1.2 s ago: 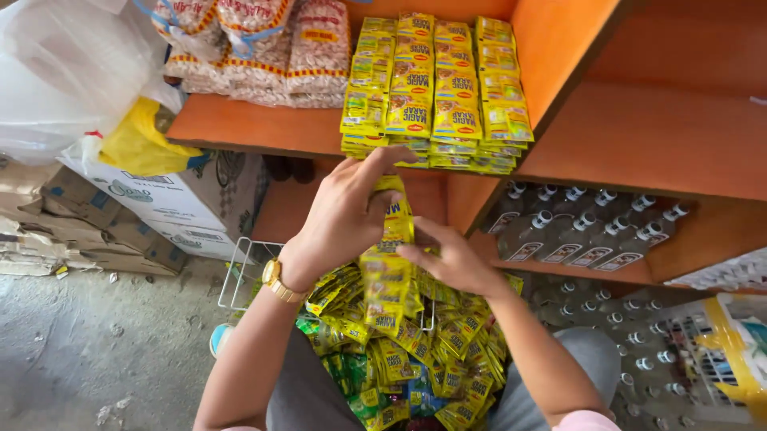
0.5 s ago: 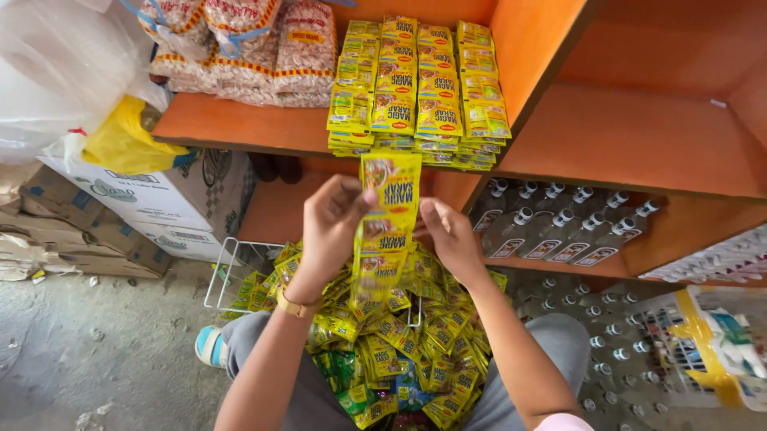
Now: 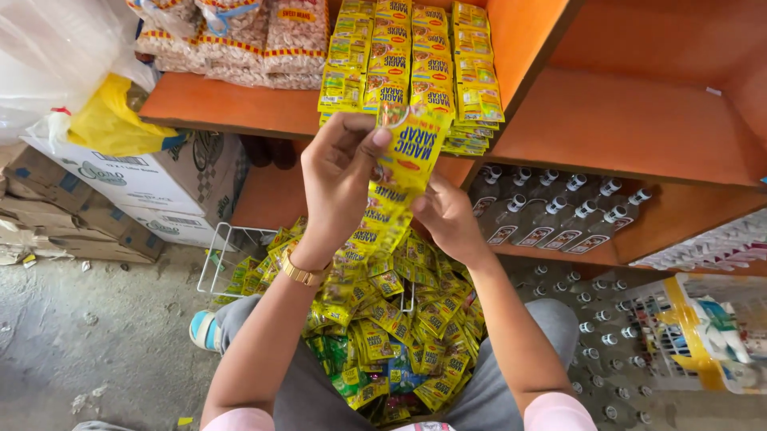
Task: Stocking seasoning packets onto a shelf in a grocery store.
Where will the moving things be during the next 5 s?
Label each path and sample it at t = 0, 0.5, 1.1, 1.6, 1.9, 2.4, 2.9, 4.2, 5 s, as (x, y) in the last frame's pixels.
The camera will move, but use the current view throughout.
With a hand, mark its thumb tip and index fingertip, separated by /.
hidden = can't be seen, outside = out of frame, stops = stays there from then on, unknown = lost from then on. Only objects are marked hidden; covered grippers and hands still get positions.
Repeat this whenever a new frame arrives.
strip of yellow Magic Sarap seasoning packets: (395, 186) (384, 191) (417, 209) (403, 222) (407, 222) (433, 199) (402, 229) (425, 210) (367, 258)
left hand: (383, 131)/(378, 135) (349, 106)/(353, 106) (361, 251)/(364, 242) (400, 231)/(407, 219) (399, 230)/(399, 228) (397, 282)/(398, 260) (324, 250)/(337, 225) (406, 277)/(392, 230) (293, 227)/(328, 213)
right hand: (420, 198)/(402, 166) (389, 250)/(382, 233) (465, 162)/(455, 161) (436, 187)/(423, 176) (424, 173)/(424, 151) (476, 122)/(479, 109) (473, 203)/(479, 186) (435, 172)/(447, 152) (439, 260)/(439, 250)

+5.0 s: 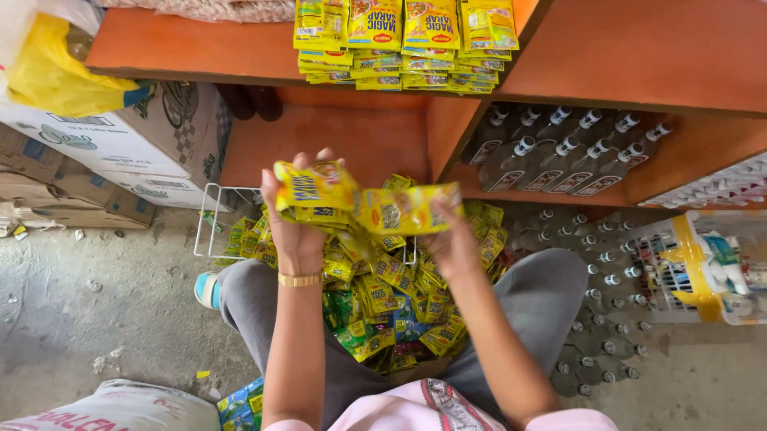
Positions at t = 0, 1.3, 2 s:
strip of yellow Magic Sarap seasoning packets: (360, 206) (415, 190) (412, 254)
left hand: (271, 176)/(310, 157) (400, 268)/(370, 218) (413, 313)/(416, 305)
right hand: (438, 204)/(438, 192) (412, 160)/(416, 147) (423, 200)/(417, 199)

